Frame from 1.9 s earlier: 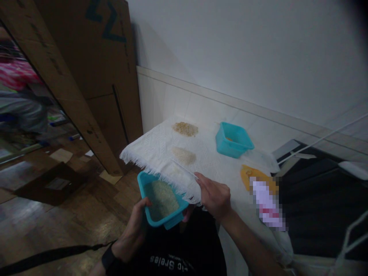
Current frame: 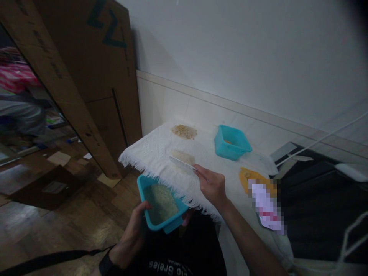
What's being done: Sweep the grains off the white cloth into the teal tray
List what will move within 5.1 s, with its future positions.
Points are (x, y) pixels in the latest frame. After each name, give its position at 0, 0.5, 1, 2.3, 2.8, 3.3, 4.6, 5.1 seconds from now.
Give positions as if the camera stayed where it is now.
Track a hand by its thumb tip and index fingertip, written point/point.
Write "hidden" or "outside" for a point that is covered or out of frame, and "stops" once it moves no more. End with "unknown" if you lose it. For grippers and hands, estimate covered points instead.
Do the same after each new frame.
white plastic comb: (183, 163) (176, 173) (195, 184) (167, 188) (203, 158) (196, 172) (177, 180) (185, 167)
left hand: (154, 206)/(158, 200) (154, 205)/(156, 199) (157, 207)/(159, 202) (152, 206)/(151, 204) (152, 206)/(152, 205) unknown
right hand: (198, 171)/(189, 167) (195, 183)/(180, 177) (212, 194)/(201, 184) (190, 201)/(176, 195) (216, 165)/(209, 160) (214, 188)/(202, 176) (190, 202)/(181, 189) (200, 180)/(189, 171)

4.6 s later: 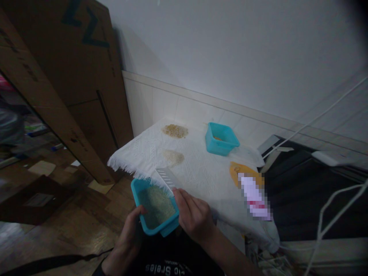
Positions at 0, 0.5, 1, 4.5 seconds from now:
white plastic comb: (167, 180) (176, 166) (170, 168) (187, 165)
right hand: (181, 201)/(172, 189) (191, 179)/(180, 170) (186, 177)/(177, 172) (201, 173)/(193, 168)

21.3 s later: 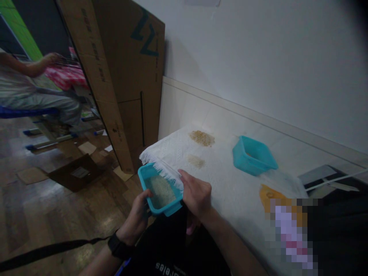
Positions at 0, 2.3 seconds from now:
white plastic comb: (170, 166) (207, 158)
right hand: (185, 178)/(175, 170) (213, 162)/(210, 160)

